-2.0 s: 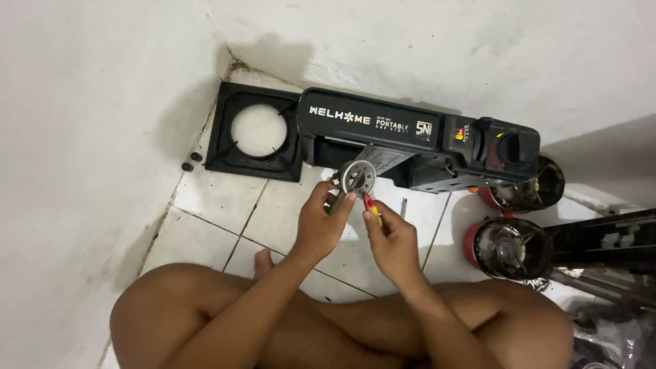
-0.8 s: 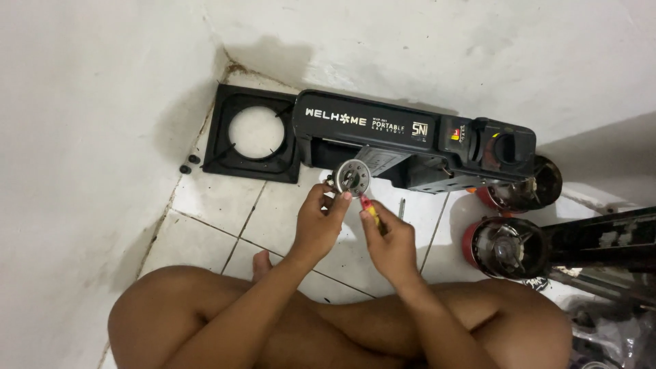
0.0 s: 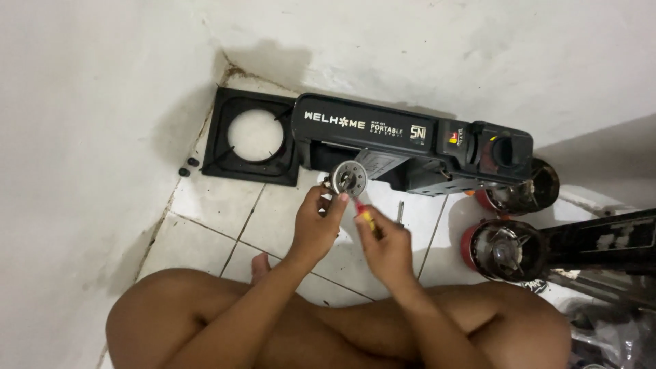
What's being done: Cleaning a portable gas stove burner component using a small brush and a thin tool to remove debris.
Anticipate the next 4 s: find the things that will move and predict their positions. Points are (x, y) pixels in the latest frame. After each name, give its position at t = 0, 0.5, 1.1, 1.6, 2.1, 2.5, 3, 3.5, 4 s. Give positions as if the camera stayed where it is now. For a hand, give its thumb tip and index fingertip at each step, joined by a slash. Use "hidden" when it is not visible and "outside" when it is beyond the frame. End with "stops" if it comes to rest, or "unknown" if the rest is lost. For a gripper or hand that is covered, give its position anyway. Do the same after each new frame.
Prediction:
metal stove burner with tube: (347, 180) (351, 180) (345, 181) (342, 176) (335, 175) (346, 183) (357, 188) stops
yellow brush with red tip: (371, 222) (394, 219) (409, 208) (408, 206) (395, 210) (392, 235) (392, 247) (398, 238) (438, 215)
left hand: (342, 195)/(337, 196) (344, 195)/(340, 193) (340, 196)/(334, 195) (334, 188)/(331, 189) (328, 186)/(331, 193) (350, 197)/(341, 199) (345, 203)/(348, 202) (342, 199)/(347, 200) (348, 199)/(347, 197)
right hand: (357, 221)/(360, 208) (379, 212)/(382, 206) (398, 201)/(394, 197) (405, 199)/(397, 198) (398, 205)/(392, 209) (363, 225)/(367, 213) (355, 221)/(362, 207) (366, 212)/(370, 201) (395, 202)/(393, 197)

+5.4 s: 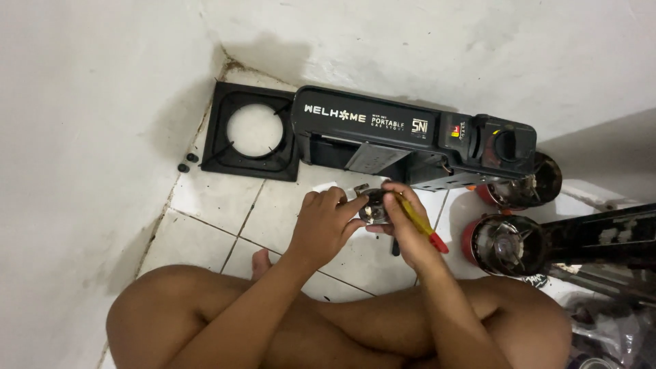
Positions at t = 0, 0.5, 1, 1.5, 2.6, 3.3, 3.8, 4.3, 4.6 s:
metal stove burner with tube: (371, 206) (364, 196) (338, 203) (340, 202) (348, 224) (346, 227) (345, 228) (347, 219) (341, 211)
yellow brush with red tip: (416, 218) (424, 216) (421, 213) (407, 220) (420, 215) (403, 222) (409, 217) (414, 214) (415, 215)
left hand: (363, 222)/(364, 201) (350, 191)/(343, 177) (337, 187)/(347, 176) (345, 190)/(351, 178) (358, 230)/(360, 183) (355, 228)/(361, 185) (354, 229)/(359, 192) (357, 223)/(362, 188) (355, 215)/(356, 182)
right hand: (388, 193)/(384, 186) (386, 197)/(397, 180) (405, 194)/(382, 196) (374, 200)/(375, 198) (390, 197)/(383, 204) (374, 207)/(366, 202) (390, 201)/(373, 193) (385, 197)/(378, 192) (388, 197)/(379, 192)

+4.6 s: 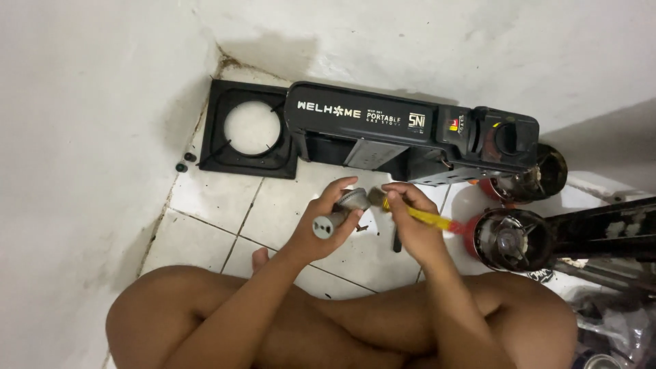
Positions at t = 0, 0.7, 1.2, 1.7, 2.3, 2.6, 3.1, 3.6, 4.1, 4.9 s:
metal stove burner with tube: (342, 210) (337, 196) (335, 194) (335, 196) (344, 204) (348, 198) (330, 186) (321, 180) (318, 183) (318, 185)
yellow brush with red tip: (417, 213) (402, 219) (413, 218) (412, 217) (398, 215) (405, 210) (388, 204) (354, 220) stops
black-handled screwdriver: (397, 237) (397, 237) (397, 237) (397, 237) (397, 237) (397, 237) (397, 237) (396, 220) (368, 221) (364, 215)
left hand: (357, 214)/(357, 181) (334, 181)/(345, 176) (336, 181)/(344, 172) (329, 177)/(339, 172) (350, 196)/(352, 190) (356, 202)/(356, 196) (349, 199)/(342, 186) (339, 191)/(331, 176) (327, 177)/(332, 175) (327, 179)/(335, 186)
right hand: (391, 195)/(382, 190) (377, 206)/(367, 196) (392, 200)/(384, 187) (395, 197)/(375, 195) (365, 216)/(363, 207) (373, 206)/(370, 198) (383, 215)/(381, 205) (391, 223)/(411, 206) (374, 222)/(360, 210) (370, 228)/(357, 213)

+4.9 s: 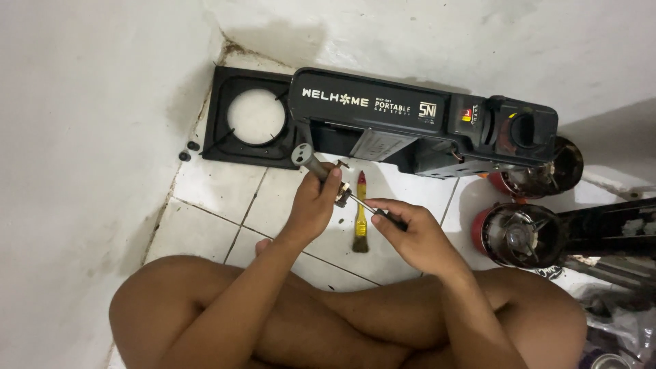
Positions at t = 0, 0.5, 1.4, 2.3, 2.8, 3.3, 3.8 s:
metal stove burner with tube: (325, 176) (323, 175) (325, 175) (324, 171) (333, 186) (341, 197) (329, 174)
yellow brush with red tip: (361, 213) (361, 213) (361, 213) (361, 213) (361, 213) (361, 228) (424, 221)
black-handled screwdriver: (378, 211) (375, 213) (364, 219) (373, 217) (404, 203) (385, 209) hidden
left hand: (335, 170)/(343, 177) (333, 170)/(342, 178) (335, 175)/(334, 182) (337, 174)/(331, 190) (341, 184)/(349, 171) (347, 198)/(359, 176) (328, 162)/(338, 171)
right hand: (378, 222)/(365, 206) (376, 223)/(362, 206) (372, 224)/(356, 218) (366, 231)/(365, 211) (408, 217)/(412, 201) (360, 233)/(373, 222) (382, 208)/(402, 208)

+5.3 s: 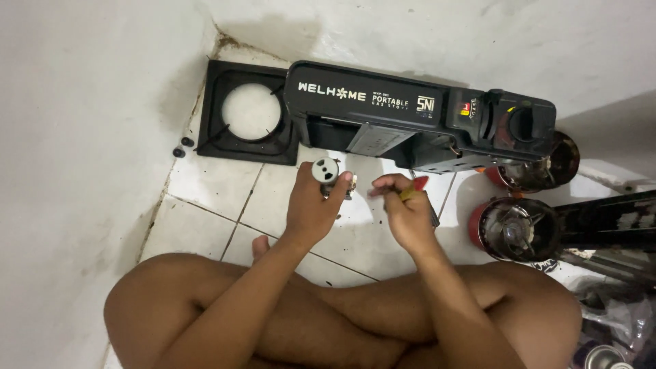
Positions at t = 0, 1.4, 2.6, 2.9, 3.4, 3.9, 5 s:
metal stove burner with tube: (331, 179) (349, 200) (334, 190) (334, 189) (332, 193) (321, 190) (321, 191)
yellow brush with red tip: (410, 192) (384, 191) (426, 193) (420, 198) (379, 187) (361, 209) (358, 212)
left hand: (348, 176)/(333, 179) (361, 194)/(343, 185) (339, 172)/(342, 197) (339, 173)/(343, 195) (340, 167)/(347, 183) (320, 157)/(331, 189) (320, 159)/(328, 190)
right hand: (386, 193)/(371, 186) (365, 201)/(366, 202) (410, 180)/(394, 178) (398, 181)/(393, 172) (380, 192)/(375, 180) (372, 208)/(354, 186) (367, 217)/(347, 195)

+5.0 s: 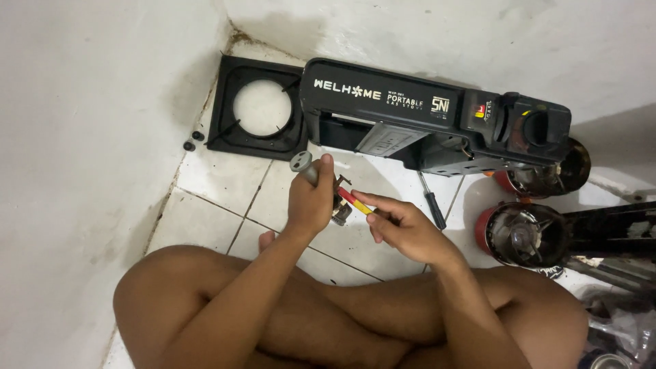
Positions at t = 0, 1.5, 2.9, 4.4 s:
metal stove burner with tube: (328, 190) (330, 178) (318, 179) (344, 172)
yellow brush with red tip: (367, 211) (368, 227) (364, 215) (378, 190)
left hand: (328, 157)/(335, 189) (339, 174)/(324, 188) (328, 160)/(323, 193) (366, 202)/(352, 176)
right hand: (373, 218)/(354, 195) (357, 234)/(348, 204) (367, 223)/(352, 202) (382, 199)/(372, 183)

